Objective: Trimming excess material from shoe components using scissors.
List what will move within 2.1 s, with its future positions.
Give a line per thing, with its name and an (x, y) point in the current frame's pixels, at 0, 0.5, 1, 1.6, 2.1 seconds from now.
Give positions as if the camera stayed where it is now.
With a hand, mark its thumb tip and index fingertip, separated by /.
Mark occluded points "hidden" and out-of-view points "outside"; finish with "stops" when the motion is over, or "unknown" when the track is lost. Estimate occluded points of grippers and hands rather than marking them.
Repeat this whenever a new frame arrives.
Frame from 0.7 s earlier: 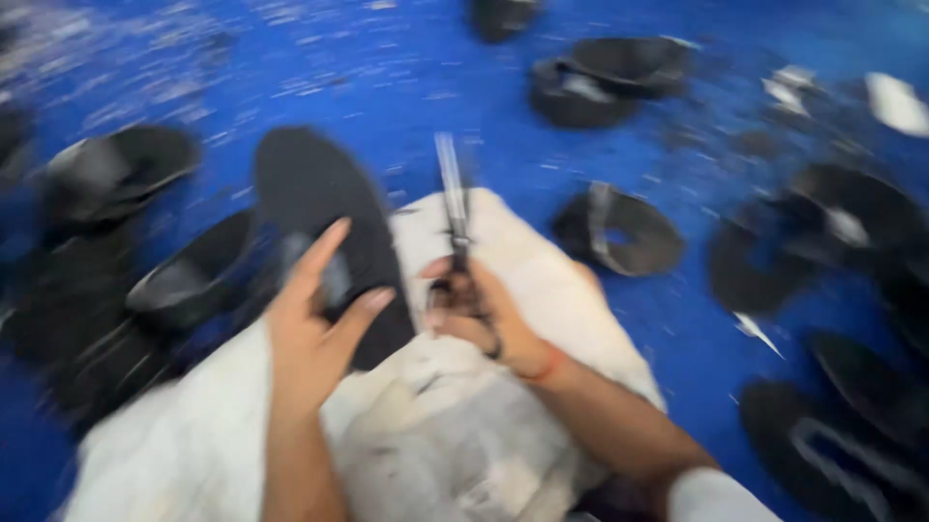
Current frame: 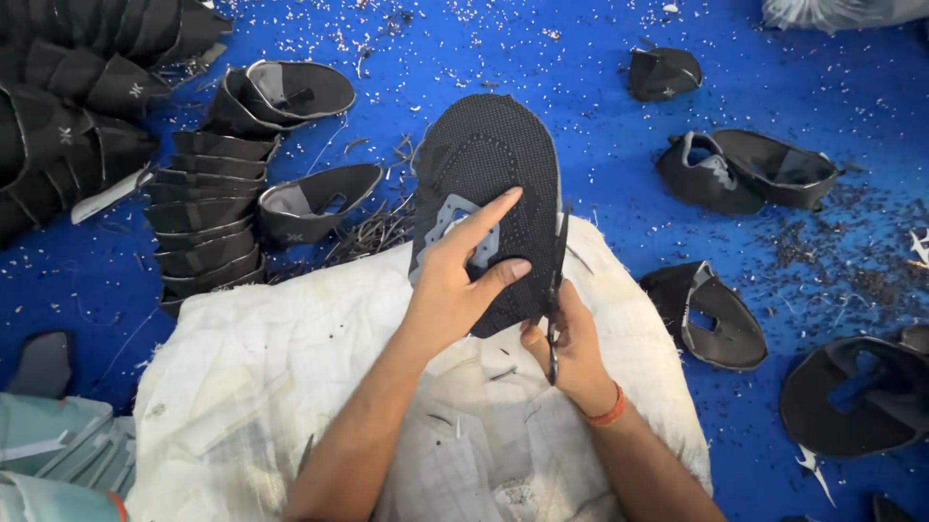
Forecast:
black mesh shoe upper with grey lace trim: (486, 210) (489, 219) (500, 228) (508, 232) (475, 195)
black-handled scissors: (556, 293) (560, 293) (580, 268) (592, 263) (588, 260)
left hand: (527, 268)/(513, 194) (531, 267)/(516, 193) (535, 288)/(539, 214) (532, 296)/(549, 224) (513, 251)/(499, 180)
right hand: (524, 327)/(532, 281) (525, 324)/(528, 293) (544, 306)/(556, 252) (562, 304)/(557, 270) (544, 304)/(556, 263)

